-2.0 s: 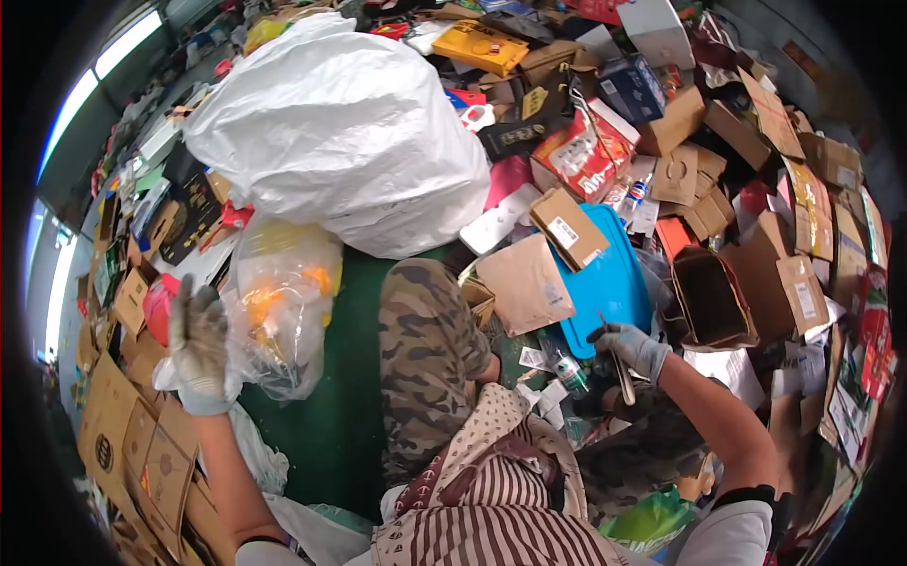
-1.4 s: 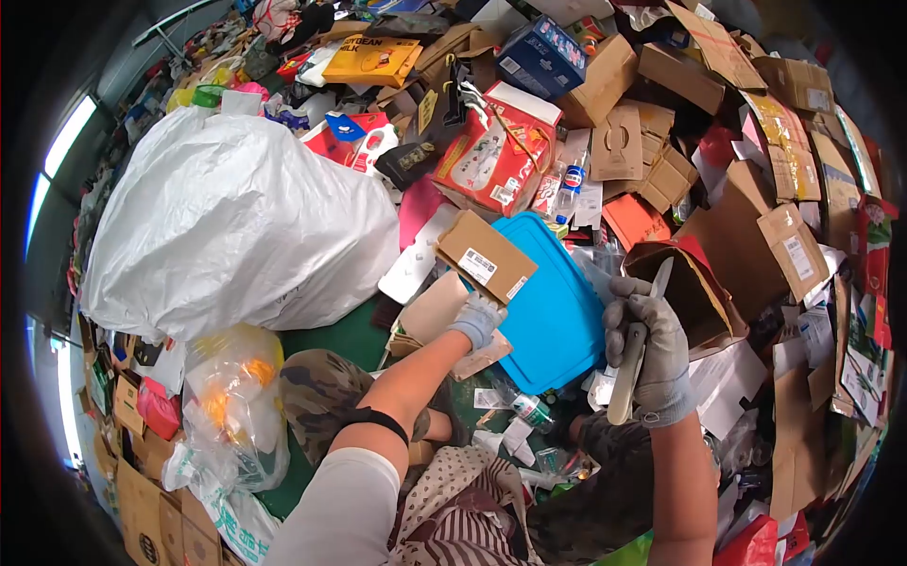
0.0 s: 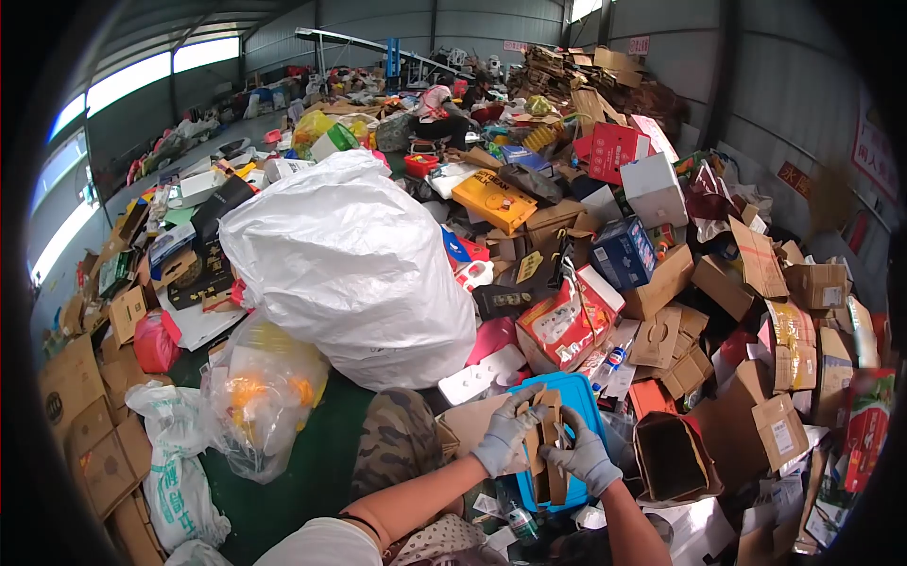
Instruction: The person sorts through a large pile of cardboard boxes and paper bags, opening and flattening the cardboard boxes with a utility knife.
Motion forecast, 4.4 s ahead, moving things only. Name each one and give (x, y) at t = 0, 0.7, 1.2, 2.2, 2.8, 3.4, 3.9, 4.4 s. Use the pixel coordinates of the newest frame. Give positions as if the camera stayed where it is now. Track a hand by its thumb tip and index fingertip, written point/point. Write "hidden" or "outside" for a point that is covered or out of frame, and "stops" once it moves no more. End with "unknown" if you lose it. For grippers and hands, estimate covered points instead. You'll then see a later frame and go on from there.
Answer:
utility knife with cream handle: (563, 432) (583, 421) (603, 436) (622, 454) (621, 410) (625, 413) (608, 410) (576, 431)
brown cardboard mailer box: (546, 441) (527, 463) (534, 495) (526, 465) (541, 420) (551, 425) (528, 434) (409, 390)
left hand: (544, 408)/(540, 385) (518, 408)/(536, 379) (538, 425)/(548, 420) (523, 406)/(535, 405) (491, 384)/(478, 379) (480, 371)/(495, 372) (463, 397)/(467, 390) (335, 392)/(339, 384)
right hand: (542, 452)/(569, 407) (576, 431)/(574, 411) (588, 446)/(578, 439) (612, 439)/(599, 421) (595, 420)/(597, 401) (604, 426)/(605, 415) (592, 418)/(589, 405) (593, 380)/(563, 373)

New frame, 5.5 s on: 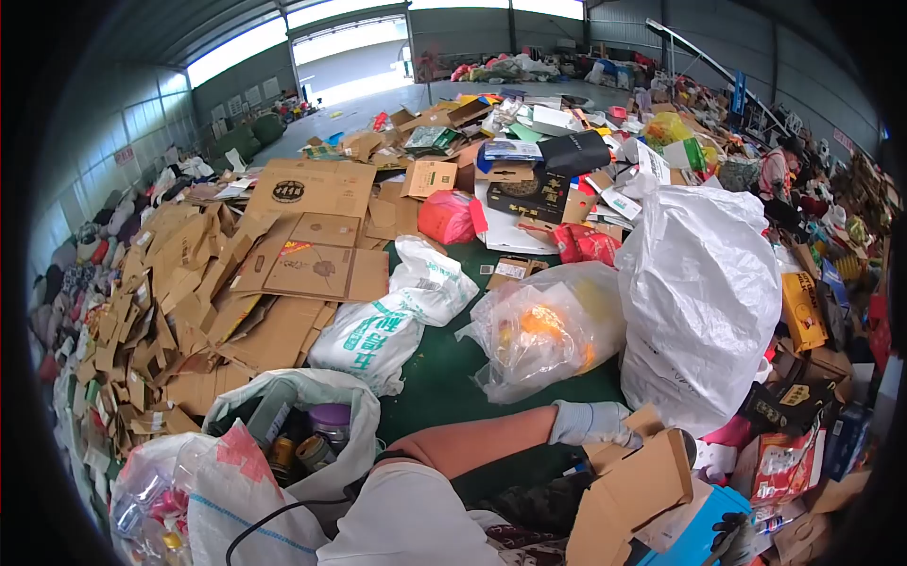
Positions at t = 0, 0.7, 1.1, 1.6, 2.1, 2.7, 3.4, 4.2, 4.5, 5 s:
small cardboard box with yellow tape and white label: hidden hidden hidden hidden hidden (578, 530) hidden hidden (571, 505) (584, 548)
left hand: (644, 440)/(636, 444) (530, 252)/(558, 262) (723, 526)/(702, 547) (692, 539)/(676, 559) (668, 527)/(654, 544) (603, 507)/(588, 489) (583, 510)/(589, 514) (605, 520)/(606, 490) (582, 508)/(564, 484) (587, 529)/(564, 519)
right hand: (743, 520)/(730, 523) (724, 551)/(714, 551) outside outside outside outside unknown

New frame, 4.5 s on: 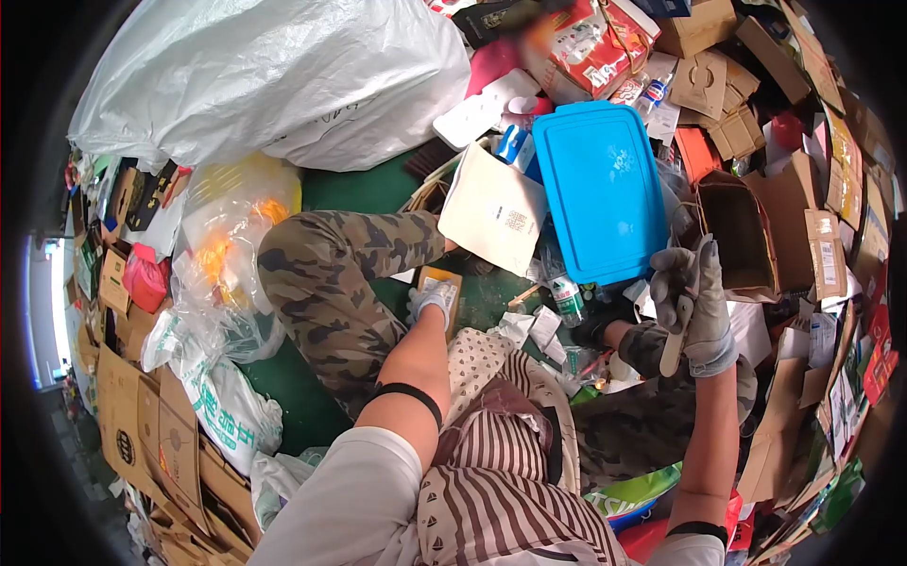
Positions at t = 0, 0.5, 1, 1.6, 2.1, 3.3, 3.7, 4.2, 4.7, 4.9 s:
utility knife with cream handle: (680, 323) (675, 292) (692, 295) (595, 421) (599, 397) (623, 453) (624, 399) (555, 407) hidden hidden
small cardboard box with yellow tape and white label: (439, 294) (505, 299) (577, 272) (542, 394) (564, 415) (541, 393) (531, 305) (522, 283) (534, 266) (532, 261)
left hand: (448, 286)/(411, 290) (480, 291)/(457, 301) (525, 278)/(544, 267) (520, 411)/(547, 309) (542, 446)/(588, 349) (512, 475)/(532, 490) (521, 393)/(549, 370) (495, 286)/(502, 291) (531, 268)/(498, 249) (531, 267)/(520, 234)
right hand: (714, 240)/(660, 265) (705, 225)/(642, 252) (704, 227)/(664, 242) (601, 397)/(589, 399) (611, 417)/(613, 406) (589, 401)/(599, 359) (613, 358)/(614, 344) (549, 372)/(542, 373) (535, 339)/(532, 328) (532, 336)/(534, 319)

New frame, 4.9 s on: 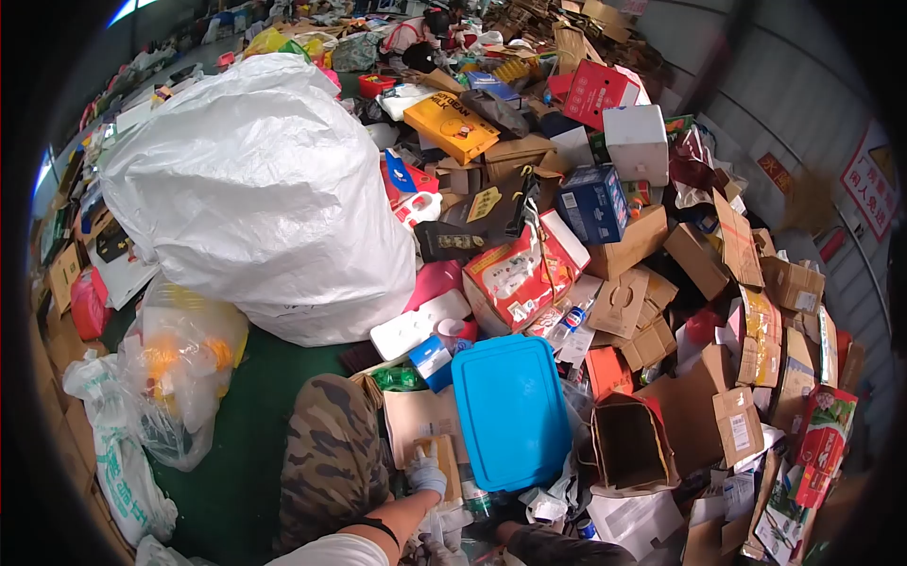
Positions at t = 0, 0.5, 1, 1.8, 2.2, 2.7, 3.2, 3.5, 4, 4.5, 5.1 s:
utility knife with cream handle: hidden hidden (443, 562) (457, 559) (452, 554) (474, 541) (472, 538) outside (435, 556) outside outside
small cardboard box with yellow tape and white label: (435, 467) (436, 464) (452, 466) (415, 518) (411, 517) (410, 558) (413, 560) (429, 539) (416, 555) (410, 547) (401, 547)
left hand: (433, 471)/(427, 442) (433, 466)/(433, 436) (431, 445)/(438, 433) (428, 508)/(445, 503) (436, 516)/(447, 516) (437, 512)/(457, 522) (423, 536)/(429, 498) (426, 549)/(425, 511) (423, 538)/(418, 509) (413, 519)/(405, 496) (404, 548)/(396, 496)
right hand: (423, 530)/(427, 517) (421, 529)/(434, 511) (454, 530)/(440, 530) (454, 552)/(456, 545) (444, 550)/(449, 546) (448, 549)/(470, 515) (453, 540)/(470, 517) outside/(455, 564) (429, 560)/(438, 557) outside outside

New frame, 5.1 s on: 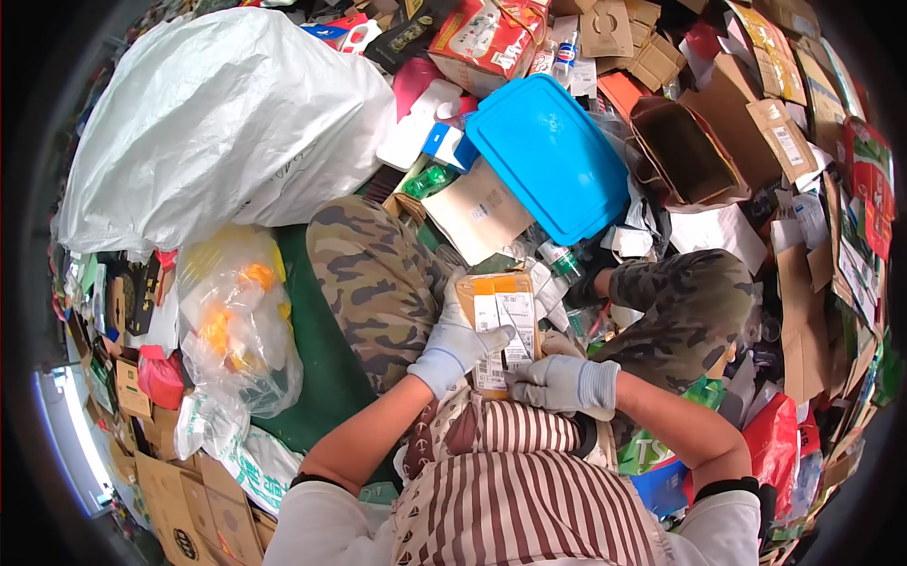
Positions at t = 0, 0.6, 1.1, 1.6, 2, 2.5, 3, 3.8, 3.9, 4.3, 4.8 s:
utility knife with cream handle: (513, 376) (543, 364) (580, 382) (610, 332) (598, 349) hidden hidden (522, 282) (513, 276) (512, 272) (504, 277)
small cardboard box with yellow tape and white label: (499, 331) (514, 301) (541, 359) (544, 356) (533, 355) (523, 338) (515, 340) (473, 226) stops
left hand: (503, 330)/(467, 273) (475, 315)/(469, 249) (534, 339)/(546, 317) (541, 342)/(555, 324) (546, 389)/(550, 364) (545, 420)/(564, 372) (529, 425)/(537, 382) (439, 195)/(454, 199) (443, 197)/(456, 200) (442, 203)/(458, 211) (445, 218)/(466, 223)
right hand: (513, 391)/(519, 388) (545, 372)/(550, 389) (590, 380)/(579, 366) (621, 356)/(609, 339) (590, 362)/(580, 338) (577, 347)/(572, 331) (586, 327)/(582, 320) (518, 289)/(519, 280) (512, 283)/(514, 278) (511, 279)/(516, 279) (502, 287)/(510, 286)

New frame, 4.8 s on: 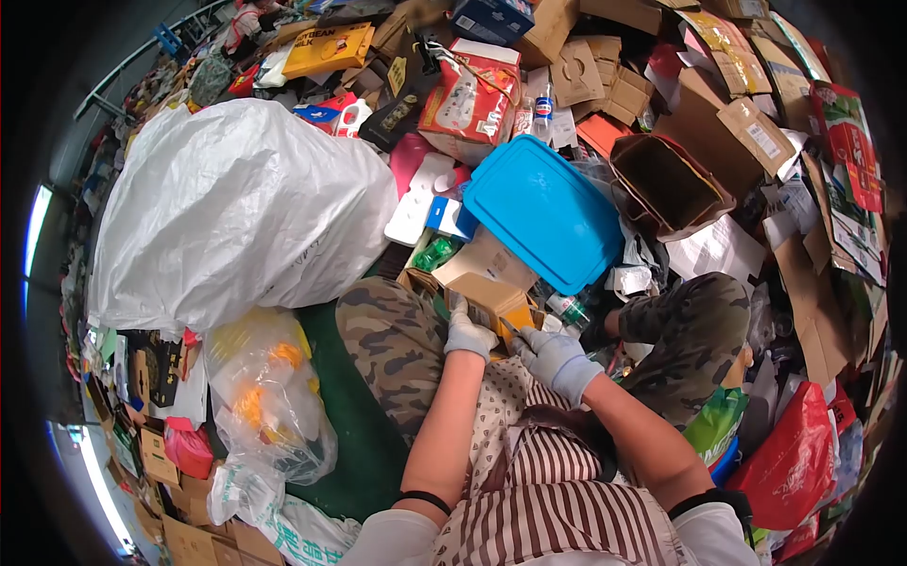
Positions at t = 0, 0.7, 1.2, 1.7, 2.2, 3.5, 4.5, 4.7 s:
utility knife with cream handle: (516, 335) (525, 358) (567, 292) (560, 289) (583, 265) (455, 360) (491, 199) (462, 172)
small cardboard box with yellow tape and white label: (485, 296) (485, 304) (497, 314) (506, 295) (522, 268) (390, 286) (419, 275) (426, 272)
left hand: (456, 289)/(476, 290) (450, 297)/(463, 289) (517, 300)/(521, 298) (549, 301)/(555, 302) (516, 294)/(495, 283) (352, 281)/(371, 261) unknown
right hand: (515, 345)/(522, 343) (516, 360)/(525, 355) (553, 288)/(555, 281) (529, 310)/(554, 282) (570, 281)/(579, 254) (473, 387)/(470, 292) (451, 229)/(465, 186) (459, 196)/(451, 191)

